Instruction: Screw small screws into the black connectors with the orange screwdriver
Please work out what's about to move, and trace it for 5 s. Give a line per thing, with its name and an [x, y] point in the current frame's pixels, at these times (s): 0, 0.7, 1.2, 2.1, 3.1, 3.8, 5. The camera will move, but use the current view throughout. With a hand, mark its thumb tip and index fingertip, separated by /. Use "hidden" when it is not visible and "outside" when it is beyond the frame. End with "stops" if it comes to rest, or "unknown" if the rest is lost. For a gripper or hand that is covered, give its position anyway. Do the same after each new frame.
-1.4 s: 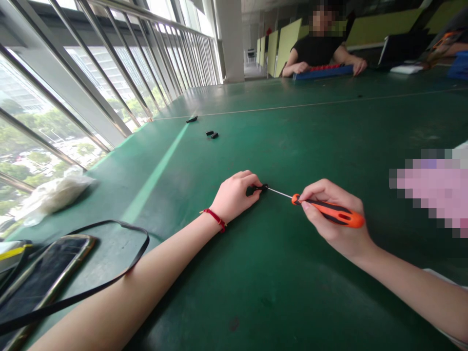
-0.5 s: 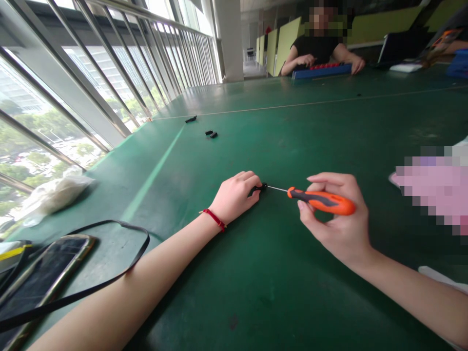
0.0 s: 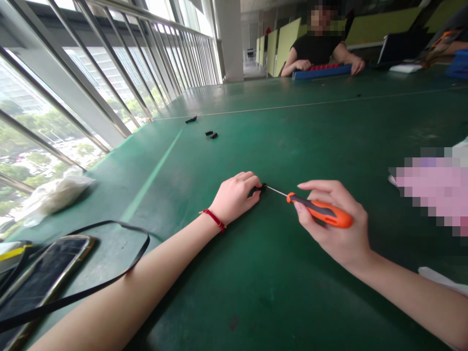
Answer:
right hand: [296, 206]/[300, 193] [295, 208]/[301, 191] [293, 207]/[302, 189] [294, 207]/[296, 202] [294, 205]/[286, 182] [293, 208]/[279, 203] [294, 205]/[294, 198]

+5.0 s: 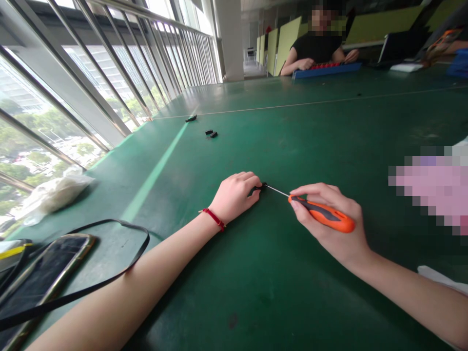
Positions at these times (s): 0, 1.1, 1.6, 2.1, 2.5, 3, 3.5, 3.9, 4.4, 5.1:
orange and black screwdriver: [310, 207] [308, 197] [311, 207] [311, 212] [309, 208] [310, 213] [311, 211] [310, 199] [309, 201] [306, 196]
right hand: [293, 204]/[293, 197] [297, 205]/[303, 188] [295, 203]/[300, 188] [294, 208]/[300, 190] [296, 211]/[296, 198] [294, 208]/[296, 197] [295, 207]/[301, 190] [296, 206]/[298, 192] [298, 199]/[295, 200] [294, 198]/[291, 195]

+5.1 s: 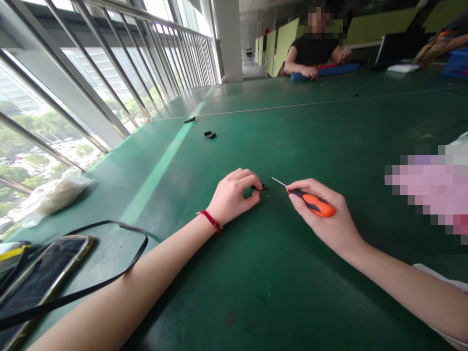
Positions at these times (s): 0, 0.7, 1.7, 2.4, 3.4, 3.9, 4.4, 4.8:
black connector: [259, 186] [281, 194] [280, 199] [282, 200] [282, 197] [282, 197] [283, 196] [284, 201]
left hand: [256, 190]/[260, 193] [275, 196]/[271, 195] [264, 198]/[259, 205] [264, 198]/[266, 200] [271, 199]/[275, 198] [276, 201]/[277, 200] [277, 201]/[278, 196] [278, 200]/[278, 201]
right hand: [291, 198]/[288, 195] [287, 203]/[283, 195] [287, 203]/[284, 200] [286, 205]/[283, 203] [288, 201]/[288, 199] [289, 200]/[288, 197] [289, 199]/[289, 197] [287, 207]/[286, 203]

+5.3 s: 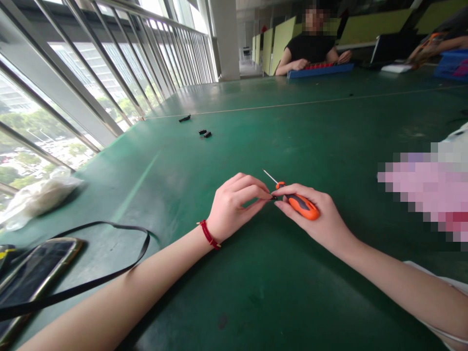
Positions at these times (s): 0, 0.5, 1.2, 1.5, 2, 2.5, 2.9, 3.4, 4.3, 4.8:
orange and black screwdriver: [290, 196] [292, 194] [291, 197] [292, 197] [293, 195] [294, 195] [294, 195] [294, 194] [294, 191] [306, 169]
black connector: [277, 198] [273, 196] [273, 198] [274, 199] [276, 197] [275, 198] [275, 198] [273, 198] [247, 182] [248, 183]
left hand: [269, 199]/[270, 202] [261, 194]/[262, 195] [265, 197]/[262, 198] [268, 198]/[264, 198] [269, 202]/[267, 203] [266, 200]/[268, 202] [264, 199]/[269, 201] [272, 203]/[271, 197] [252, 178]/[248, 178] [254, 183]/[250, 183]
right hand: [276, 205]/[274, 199] [280, 201]/[278, 199] [281, 203]/[279, 201] [280, 202]/[279, 200] [279, 201]/[279, 200] [280, 201]/[281, 199] [280, 201]/[280, 199] [280, 200]/[280, 198] [281, 197]/[279, 193] [295, 166]/[295, 161]

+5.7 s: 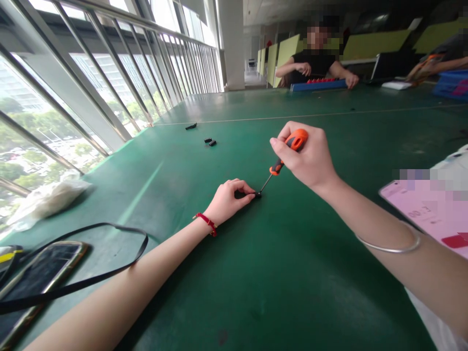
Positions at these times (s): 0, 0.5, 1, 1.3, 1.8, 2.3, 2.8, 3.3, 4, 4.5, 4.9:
right hand: [272, 142]/[285, 153] [271, 145]/[285, 155] [270, 148]/[282, 157] [276, 141]/[288, 153] [274, 144]/[288, 154] [273, 137]/[287, 156] [274, 142]/[281, 152] [275, 147]/[275, 146] [274, 147]/[276, 154] [278, 150]/[276, 148] [272, 146]/[278, 154]

